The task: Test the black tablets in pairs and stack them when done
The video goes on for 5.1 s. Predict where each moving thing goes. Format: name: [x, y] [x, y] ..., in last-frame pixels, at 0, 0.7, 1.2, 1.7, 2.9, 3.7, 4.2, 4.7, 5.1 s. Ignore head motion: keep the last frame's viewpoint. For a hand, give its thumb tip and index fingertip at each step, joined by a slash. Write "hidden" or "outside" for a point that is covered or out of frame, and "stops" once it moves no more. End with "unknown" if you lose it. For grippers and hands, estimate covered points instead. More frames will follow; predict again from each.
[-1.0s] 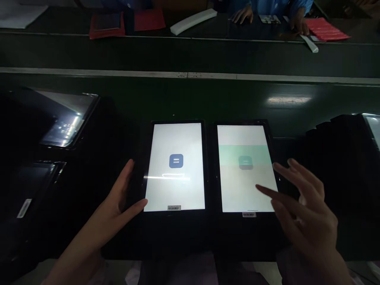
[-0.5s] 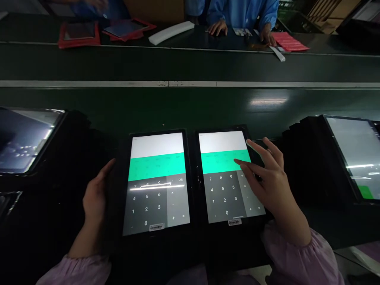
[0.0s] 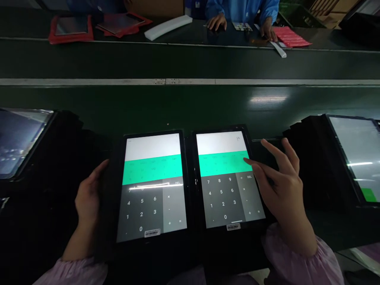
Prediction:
left hand: [99, 165]/[113, 160] [99, 165]/[113, 163] [102, 169]/[111, 165] [110, 166]/[115, 157] [119, 180]/[122, 162] [120, 180]/[123, 161] [118, 181]/[122, 164] [118, 164]/[122, 150] [128, 147]/[125, 137]
right hand: [250, 165]/[238, 160] [217, 188]/[208, 184] [250, 166]/[240, 162] [246, 167]/[235, 162] [174, 174]/[169, 166] [166, 174]/[164, 165] [178, 170]/[172, 162] [223, 159]/[216, 150] [247, 176]/[237, 163]

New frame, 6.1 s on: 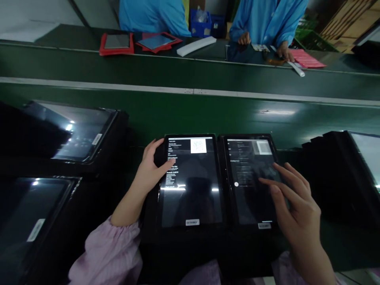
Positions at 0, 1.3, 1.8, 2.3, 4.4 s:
black tablet with barcode sticker: [27, 218] [27, 218] [27, 218] [27, 218] [196, 185]
black tablet with barcode sticker: [66, 132] [66, 132] [66, 132] [66, 132] [262, 182]
right hand: [269, 184]/[256, 178] [254, 179]/[245, 167] [265, 176]/[258, 161] [297, 166]/[296, 159] [285, 176]/[283, 158]

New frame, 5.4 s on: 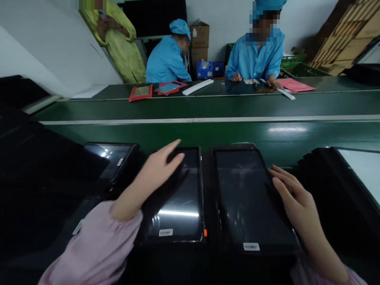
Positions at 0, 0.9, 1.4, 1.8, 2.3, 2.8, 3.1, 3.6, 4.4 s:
black tablet with barcode sticker: [248, 198] [231, 191] stops
left hand: [178, 154]/[178, 143] [157, 216]/[140, 179] [144, 195]/[130, 172] [149, 220]/[134, 183] [146, 199]/[125, 176] [144, 215]/[130, 184] [149, 217]/[134, 185] [143, 207]/[128, 181] [143, 214]/[132, 184]
right hand: [269, 177]/[263, 173] [268, 236]/[248, 225] [263, 219]/[246, 208] [263, 240]/[244, 238] [261, 221]/[246, 207] [247, 230]/[236, 234] [242, 225]/[231, 220] [225, 233]/[215, 231] [229, 231]/[219, 229]

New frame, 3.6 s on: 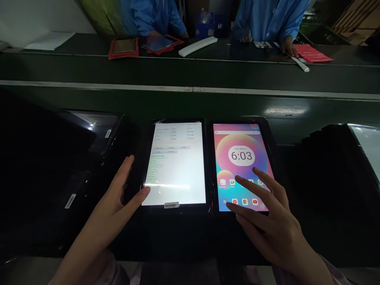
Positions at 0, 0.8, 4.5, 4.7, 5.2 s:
right hand: [238, 208]/[227, 206] [242, 205]/[232, 204] [246, 155]/[234, 150] [203, 155]/[195, 151] [193, 152]/[187, 149]

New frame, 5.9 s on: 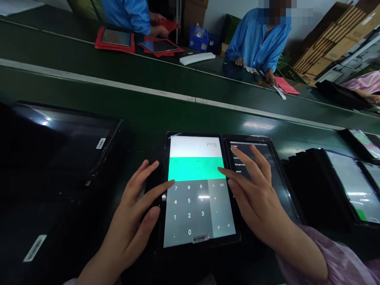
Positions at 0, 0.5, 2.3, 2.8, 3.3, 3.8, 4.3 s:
left hand: [156, 201]/[173, 181] [142, 199]/[159, 179] unknown
right hand: [229, 181]/[214, 171] [228, 174]/[214, 167] [235, 194]/[220, 185] [224, 182]/[210, 171] [222, 176]/[208, 169] [256, 189]/[236, 177] [259, 167]/[244, 159]

